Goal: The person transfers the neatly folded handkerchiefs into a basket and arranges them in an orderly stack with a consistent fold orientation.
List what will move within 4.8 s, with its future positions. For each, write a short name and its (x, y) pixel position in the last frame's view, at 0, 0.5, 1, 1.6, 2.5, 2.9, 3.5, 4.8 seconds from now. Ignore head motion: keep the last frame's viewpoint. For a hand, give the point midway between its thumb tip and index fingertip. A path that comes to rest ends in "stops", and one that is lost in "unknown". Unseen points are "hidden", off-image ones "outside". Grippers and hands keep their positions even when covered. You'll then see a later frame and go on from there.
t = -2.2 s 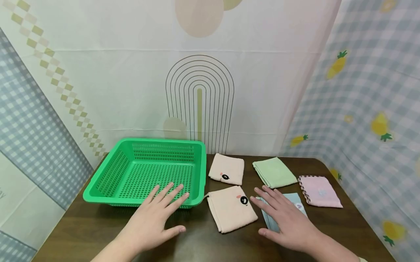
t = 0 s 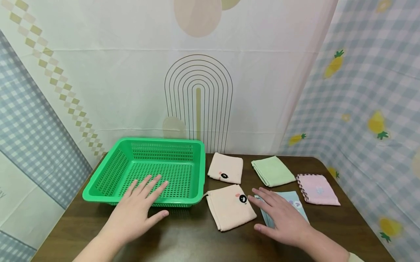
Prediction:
left hand: (171, 196) (164, 192) (158, 190) (149, 186) (137, 183) (131, 181) (128, 180) (128, 178)
right hand: (252, 210) (252, 209) (251, 209) (250, 209) (247, 207) (246, 207) (246, 205) (240, 201)

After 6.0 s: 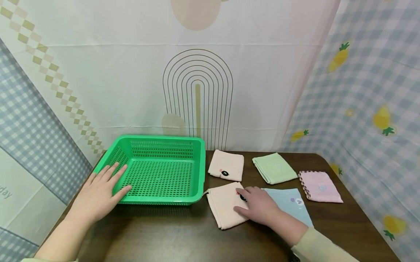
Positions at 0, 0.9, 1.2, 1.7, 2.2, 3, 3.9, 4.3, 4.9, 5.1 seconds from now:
folded peach handkerchief with black emblem: (230, 205) (230, 205) (229, 205) (229, 205) (229, 205) (229, 201) (232, 195) (235, 190) (237, 186) (238, 183)
right hand: (237, 198) (234, 199) (233, 198) (233, 198) (234, 199) (234, 194) (238, 187) (241, 182) (243, 178) (244, 176)

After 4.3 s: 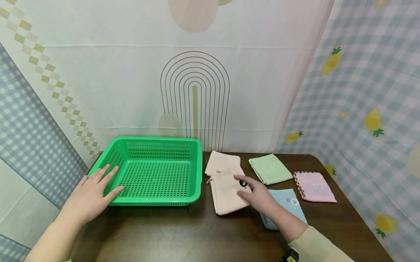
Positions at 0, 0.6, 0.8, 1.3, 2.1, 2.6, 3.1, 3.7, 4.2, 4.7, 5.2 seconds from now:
folded peach handkerchief with black emblem: (231, 191) (233, 186) (234, 184) (235, 179) (235, 174) (234, 169) (231, 166) (228, 163) (224, 160) (220, 159) (215, 159)
right hand: (237, 183) (240, 178) (240, 177) (240, 174) (241, 169) (240, 164) (238, 160) (236, 158) (232, 155) (228, 153) (223, 153)

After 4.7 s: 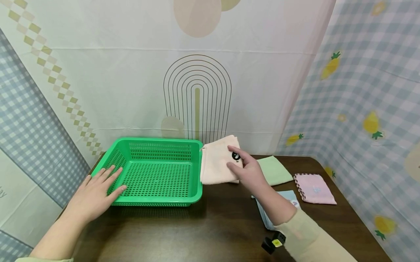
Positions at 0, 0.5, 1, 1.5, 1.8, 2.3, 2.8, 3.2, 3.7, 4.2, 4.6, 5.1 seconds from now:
folded peach handkerchief with black emblem: (221, 160) (216, 160) (211, 159) (207, 159) (203, 159) (197, 161) (191, 161) (187, 162) (180, 163) (176, 164) (171, 164) (166, 165)
right hand: (229, 155) (224, 154) (219, 154) (215, 154) (210, 154) (205, 155) (199, 155) (194, 156) (187, 156) (182, 156) (178, 157) (173, 157)

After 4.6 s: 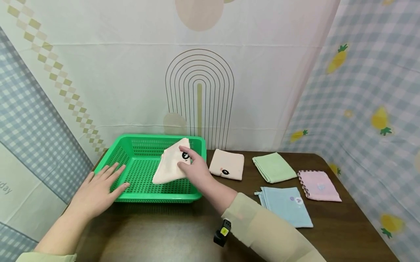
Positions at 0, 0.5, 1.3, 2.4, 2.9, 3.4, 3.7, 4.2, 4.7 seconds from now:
folded peach handkerchief with black emblem: (173, 162) (168, 162) (164, 164) (165, 168) (166, 171) (166, 174) (167, 175) stops
right hand: (180, 154) (175, 154) (170, 157) (170, 161) (172, 164) (172, 168) (172, 169) (174, 170) (175, 166)

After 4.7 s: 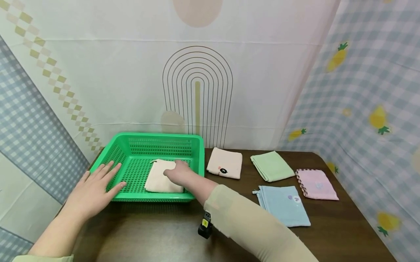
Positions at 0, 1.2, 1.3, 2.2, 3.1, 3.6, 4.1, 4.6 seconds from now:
right hand: (172, 165) (171, 161) (172, 162) (180, 168) (189, 175) (196, 178) (204, 181) (209, 184)

